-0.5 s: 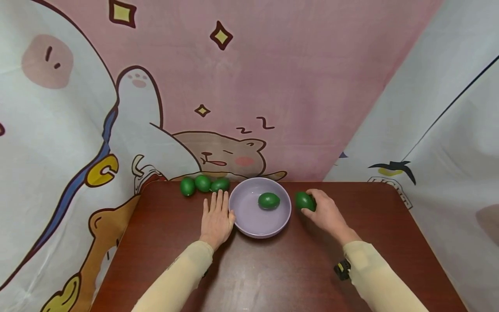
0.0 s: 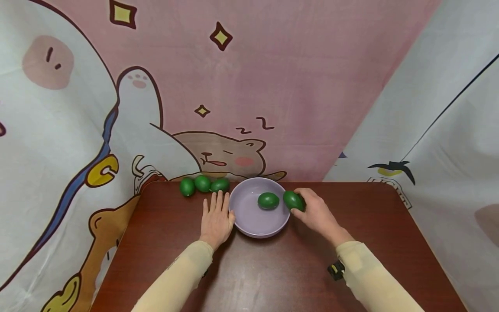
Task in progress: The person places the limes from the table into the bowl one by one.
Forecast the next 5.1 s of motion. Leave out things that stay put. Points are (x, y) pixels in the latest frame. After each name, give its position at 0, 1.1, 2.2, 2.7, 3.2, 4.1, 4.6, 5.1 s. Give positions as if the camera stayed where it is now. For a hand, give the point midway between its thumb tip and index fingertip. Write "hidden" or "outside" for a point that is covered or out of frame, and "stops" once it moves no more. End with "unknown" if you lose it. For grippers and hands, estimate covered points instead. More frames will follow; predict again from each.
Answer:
green lime: (294, 201) (279, 205) (276, 207) (275, 207) (274, 209) stops
right hand: (299, 202) (283, 206) (280, 208) (280, 208) (279, 209) (277, 211) stops

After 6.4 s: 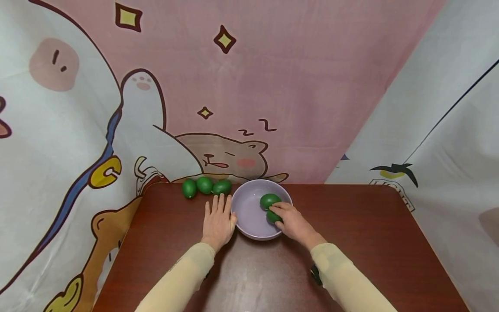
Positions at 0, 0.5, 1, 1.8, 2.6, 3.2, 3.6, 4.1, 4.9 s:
right hand: (279, 216) (279, 216) (278, 217) (278, 217) (279, 215) (282, 213) (285, 211) (289, 210) (292, 210)

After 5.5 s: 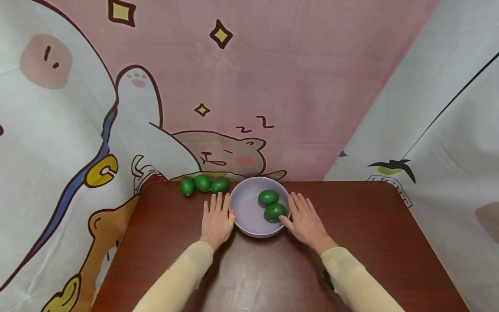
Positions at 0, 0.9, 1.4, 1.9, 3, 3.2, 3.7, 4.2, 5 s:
left hand: (236, 202) (236, 202) (236, 203) (236, 203) (235, 204) (234, 204) (230, 200) (227, 195) (227, 189)

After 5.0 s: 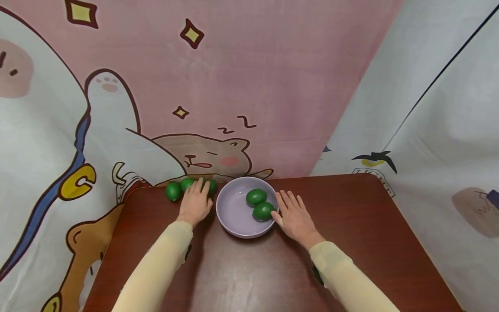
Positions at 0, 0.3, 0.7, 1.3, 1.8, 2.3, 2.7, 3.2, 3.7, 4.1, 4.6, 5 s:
green lime: (208, 187) (208, 187) (208, 187) (208, 187) (208, 188) (208, 189) (206, 195) (206, 200) (207, 204) (206, 207) stops
left hand: (214, 191) (214, 192) (216, 193) (215, 194) (214, 195) (216, 195) (213, 196) (214, 201) (213, 205) (213, 208) stops

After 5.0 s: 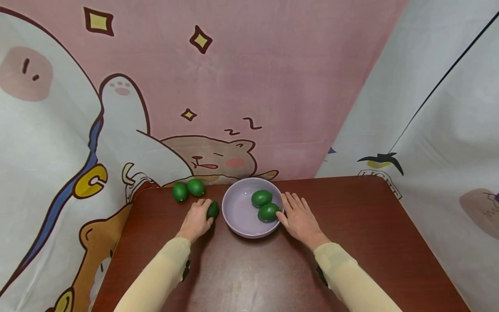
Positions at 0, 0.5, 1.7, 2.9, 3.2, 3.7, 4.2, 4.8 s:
green lime: (212, 210) (211, 209) (213, 199) (223, 197) (225, 197) (231, 199) (234, 202) (238, 207)
left hand: (217, 211) (217, 208) (220, 198) (229, 197) (232, 198) (237, 200) (241, 203) (245, 207)

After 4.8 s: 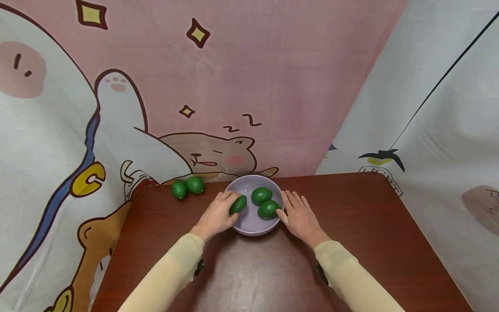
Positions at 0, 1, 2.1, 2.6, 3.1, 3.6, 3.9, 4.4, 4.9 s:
green lime: (238, 205) (244, 211) (248, 216) (250, 219) (253, 218) (258, 219) (260, 219) stops
left hand: (245, 205) (252, 212) (256, 217) (257, 218) (258, 217) (262, 218) (263, 219) stops

